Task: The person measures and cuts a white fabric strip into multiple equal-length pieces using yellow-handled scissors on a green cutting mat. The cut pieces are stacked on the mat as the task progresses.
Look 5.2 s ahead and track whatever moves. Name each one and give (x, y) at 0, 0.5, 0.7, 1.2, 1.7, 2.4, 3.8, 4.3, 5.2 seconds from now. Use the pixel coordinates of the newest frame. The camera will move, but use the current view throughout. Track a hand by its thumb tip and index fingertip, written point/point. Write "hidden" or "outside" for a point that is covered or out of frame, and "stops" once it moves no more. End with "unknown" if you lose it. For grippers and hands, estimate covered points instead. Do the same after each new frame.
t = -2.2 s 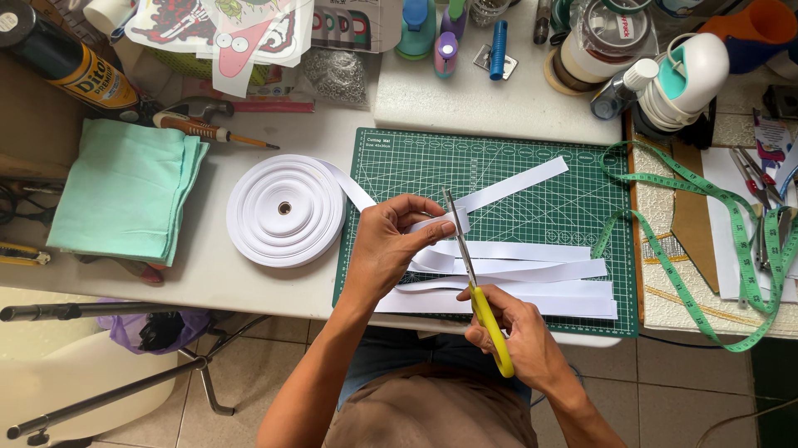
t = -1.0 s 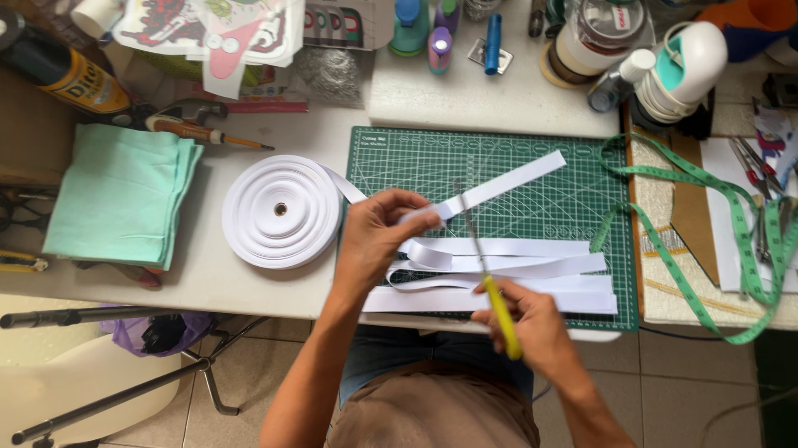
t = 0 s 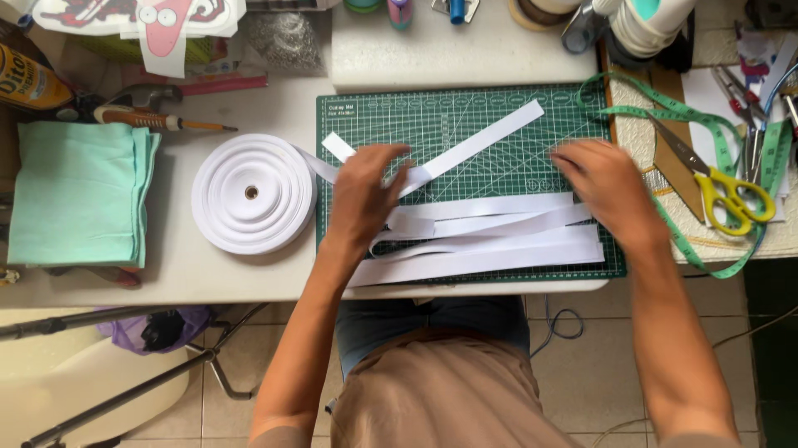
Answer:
cut white fabric strip: (455, 154) (429, 176) (446, 184) (475, 215) (467, 220) (523, 200) (527, 205) (515, 215) (455, 214)
left hand: (406, 166)/(401, 145) (380, 171)/(383, 157) (387, 189)/(390, 175) (407, 230)/(394, 221) (403, 230)/(376, 233) (526, 203)/(524, 170) (505, 205)/(492, 207) (380, 212)/(372, 218) (330, 228)/(331, 218)
right hand: (558, 167)/(557, 156) (527, 155)/(529, 142) (568, 169)/(565, 156) (561, 208)/(569, 190) (564, 206)/(569, 193) (576, 216)/(591, 197) (601, 200)/(605, 196) (680, 206)/(684, 207) (578, 205)/(589, 202)

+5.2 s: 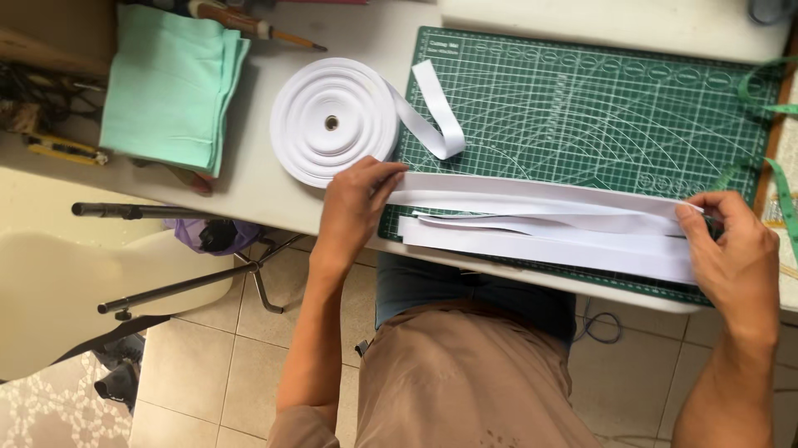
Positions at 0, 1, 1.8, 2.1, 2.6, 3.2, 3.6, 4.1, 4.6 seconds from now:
roll of white fabric ribbon: (332, 123) (332, 123) (332, 123) (332, 123) (332, 123) (333, 124) (311, 135) stops
cut white fabric strip: (542, 193) (540, 192) (567, 216) stops
left hand: (399, 177)/(403, 167) (403, 203)/(399, 181) (436, 175)/(425, 172) (464, 152)/(438, 139) (490, 162)/(489, 150) (424, 117)/(426, 77) (383, 162)/(372, 154) (463, 143)/(444, 97) (452, 103)/(434, 68)
right hand: (682, 211)/(695, 211) (663, 213)/(672, 201) (672, 240)/(707, 216) (632, 231)/(670, 188) (578, 232)/(583, 201) (617, 148)/(584, 156) (664, 131)/(669, 116) (636, 143)/(678, 111) (616, 127)/(659, 90)

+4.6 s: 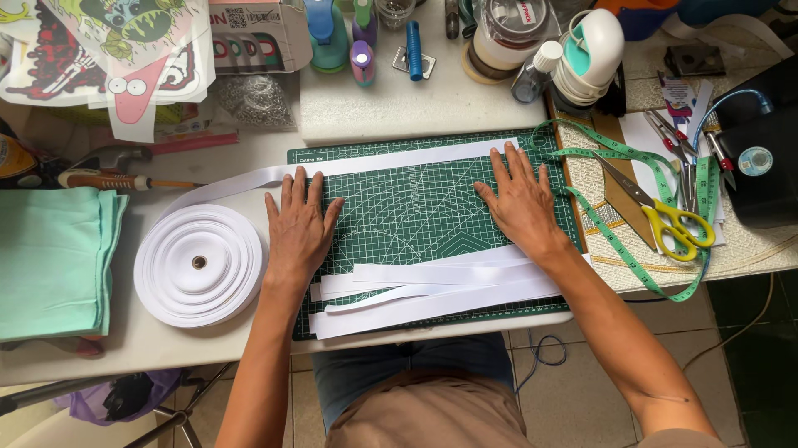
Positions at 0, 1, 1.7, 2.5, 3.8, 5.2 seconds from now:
yellow-handled scissors: (652, 208) (652, 208) (652, 208) (652, 208) (670, 223) (428, 283)
cut white fabric strip: hidden hidden hidden hidden (445, 185) (423, 196)
left hand: (339, 199)/(317, 174) (339, 188)/(320, 159) (301, 156)/(310, 146) (300, 149)/(296, 149) (396, 194)/(398, 190) (396, 217)/(382, 193)
right hand: (475, 186)/(494, 152) (482, 181)/(497, 147) (484, 178)/(499, 144) (478, 179)/(493, 142) (671, 230)/(684, 210) (426, 321)/(415, 282)

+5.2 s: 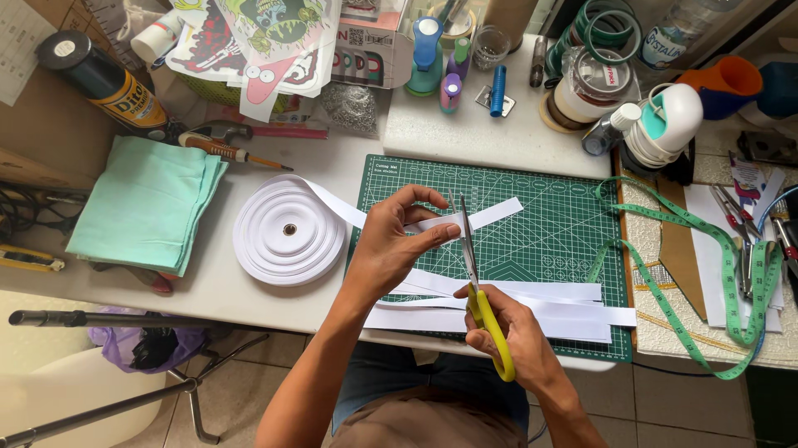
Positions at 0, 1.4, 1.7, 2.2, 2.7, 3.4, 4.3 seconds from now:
yellow-handled scissors: (478, 295) (478, 301) (565, 276) (541, 256) (507, 250) (537, 282) (470, 238)
cut white fabric strip: (484, 218) (476, 221) (465, 225) (464, 225) (442, 273) (464, 280) (536, 292)
left hand: (456, 231)/(447, 208) (446, 229)/(438, 215) (428, 215)/(431, 210) (423, 242)/(404, 236) (413, 309)/(428, 294) (390, 256)/(404, 240) (443, 239)/(444, 231)
right hand: (464, 335)/(454, 300) (461, 331)/(460, 312) (543, 301)/(557, 278) (541, 280)/(547, 254) (496, 274)/(496, 245) (521, 317)/(521, 280) (443, 269)/(449, 243)

